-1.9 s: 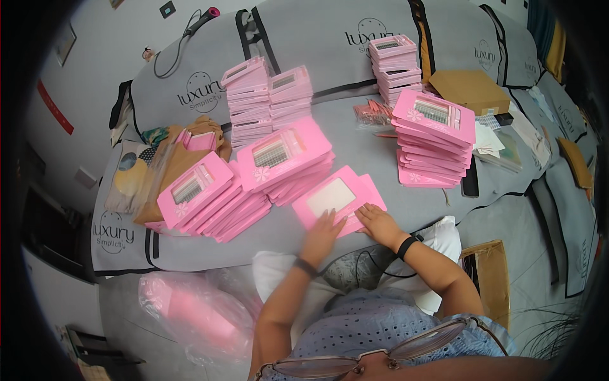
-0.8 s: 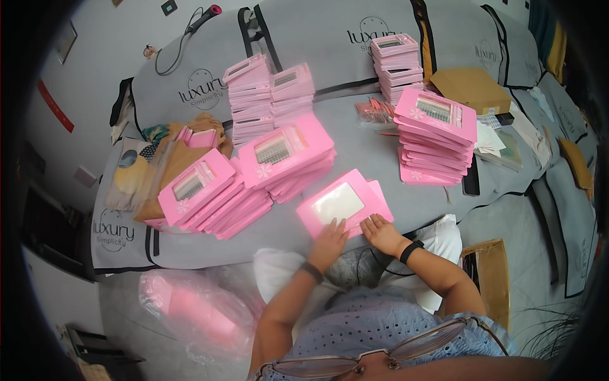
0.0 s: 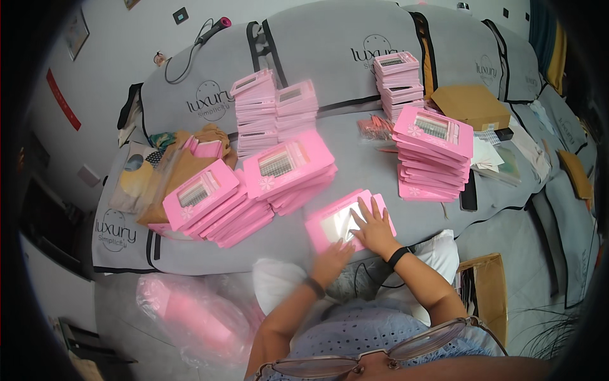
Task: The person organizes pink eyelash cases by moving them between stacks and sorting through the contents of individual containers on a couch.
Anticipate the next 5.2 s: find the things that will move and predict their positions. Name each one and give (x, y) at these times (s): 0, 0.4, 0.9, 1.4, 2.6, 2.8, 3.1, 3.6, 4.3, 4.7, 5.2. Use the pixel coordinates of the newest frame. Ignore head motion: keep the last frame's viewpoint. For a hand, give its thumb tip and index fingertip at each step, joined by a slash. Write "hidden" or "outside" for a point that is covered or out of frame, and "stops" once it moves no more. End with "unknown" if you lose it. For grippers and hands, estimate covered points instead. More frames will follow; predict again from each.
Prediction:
left hand: (342, 258)/(353, 245) (344, 231)/(331, 210) (349, 237)/(335, 217) (360, 254)/(349, 223) (319, 241)/(302, 224) (330, 247)/(317, 222) (332, 250)/(330, 227) (330, 252)/(333, 237) (331, 255)/(334, 237) (332, 259)/(337, 241) (331, 259)/(338, 241)
right hand: (353, 232)/(352, 212) (352, 232)/(354, 212) (355, 238)/(356, 219) (391, 222)/(398, 209) (383, 219)/(384, 207) (384, 212)/(383, 201) (351, 146)/(349, 138) (315, 92)/(318, 100) (306, 90)/(312, 91) (313, 86)/(317, 89) (315, 88)/(324, 81)

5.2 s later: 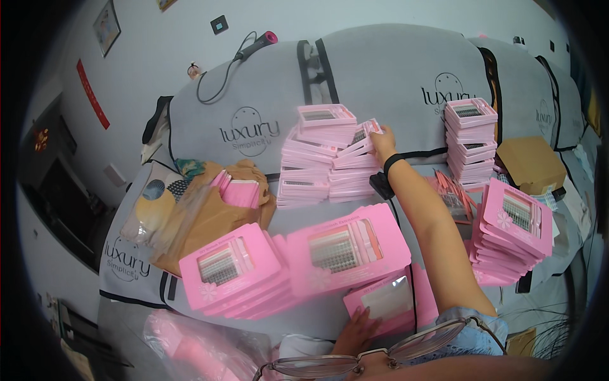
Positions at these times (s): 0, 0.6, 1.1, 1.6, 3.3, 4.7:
small stack of pink eyelash trays: (359, 142) (361, 144) (358, 148) (351, 151) (393, 143) (432, 232)
bunch of pale pink eyelash trays: (326, 122) (326, 122) (326, 122) (327, 127) (357, 147) (357, 147)
right hand: (370, 133)/(379, 125) (372, 131)/(378, 124) (370, 137)/(374, 131) (351, 119)/(352, 125) (425, 148)/(412, 146) (449, 252)/(447, 244)

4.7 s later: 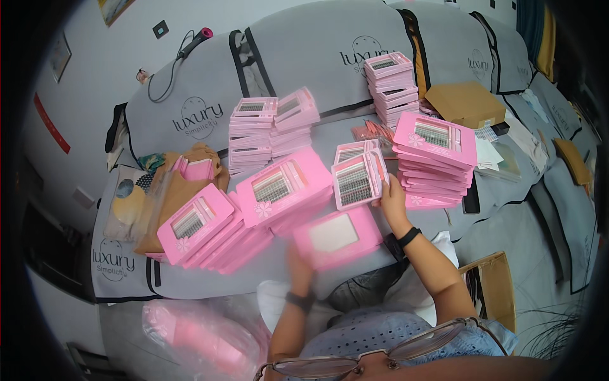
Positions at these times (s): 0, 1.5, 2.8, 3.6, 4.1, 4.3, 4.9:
pink windowed sleeve: (333, 235) (341, 240) (301, 249) (298, 241) stops
pink windowed sleeve: hidden hidden (381, 219) (336, 222) (336, 224) (339, 222) (342, 228)
pink eyelash tray: (359, 179) (343, 240) (298, 248) hidden hidden hidden hidden
pink eyelash tray: hidden (356, 158) (356, 158) (353, 156) (352, 159) (352, 155) (342, 150)
left hand: (309, 251)/(293, 239) (305, 255)/(299, 247) (273, 264)/(262, 254) (337, 259)/(334, 239) (320, 263)/(326, 247) (314, 254)/(305, 239) (316, 251)/(300, 243)
right hand: (384, 181)/(383, 175) (380, 242)/(376, 233) (414, 221)/(415, 223) (372, 160)/(378, 160) (373, 159)/(375, 163) (370, 153)/(370, 153) (359, 141)/(357, 131)

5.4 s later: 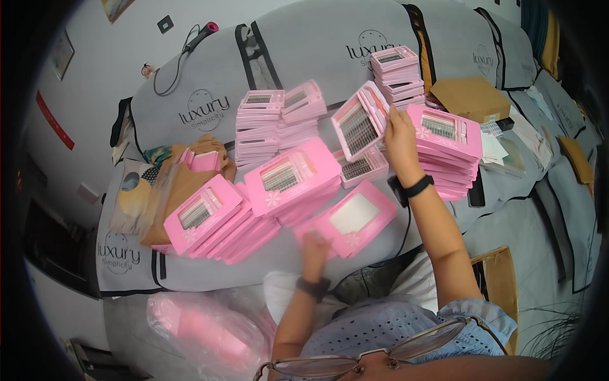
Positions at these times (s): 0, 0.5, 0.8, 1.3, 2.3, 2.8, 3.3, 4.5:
pink windowed sleeve: (354, 216) (334, 236) (334, 235) (336, 233) (340, 234) (342, 238) (349, 236) hidden
pink eyelash tray: (361, 122) (399, 208) (401, 213) (404, 210) (395, 212) (396, 213) (386, 218) hidden
left hand: (328, 241)/(317, 234) (297, 249)/(293, 241) (302, 247)/(297, 242) (307, 248)/(306, 246) (307, 245)/(308, 243) (313, 249)/(307, 230) (320, 248)/(315, 228) unknown
right hand: (388, 119)/(389, 107) (427, 210)/(427, 198) (429, 214)/(427, 205) (433, 214)/(431, 205) (422, 219)/(417, 209) (422, 218)/(416, 209) (417, 218)/(409, 209) (472, 201)/(484, 190)

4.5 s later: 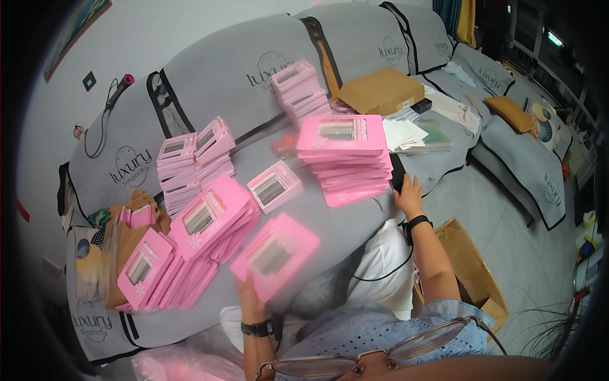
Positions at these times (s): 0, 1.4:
right hand: (398, 189)/(408, 174) (380, 202)/(387, 188)

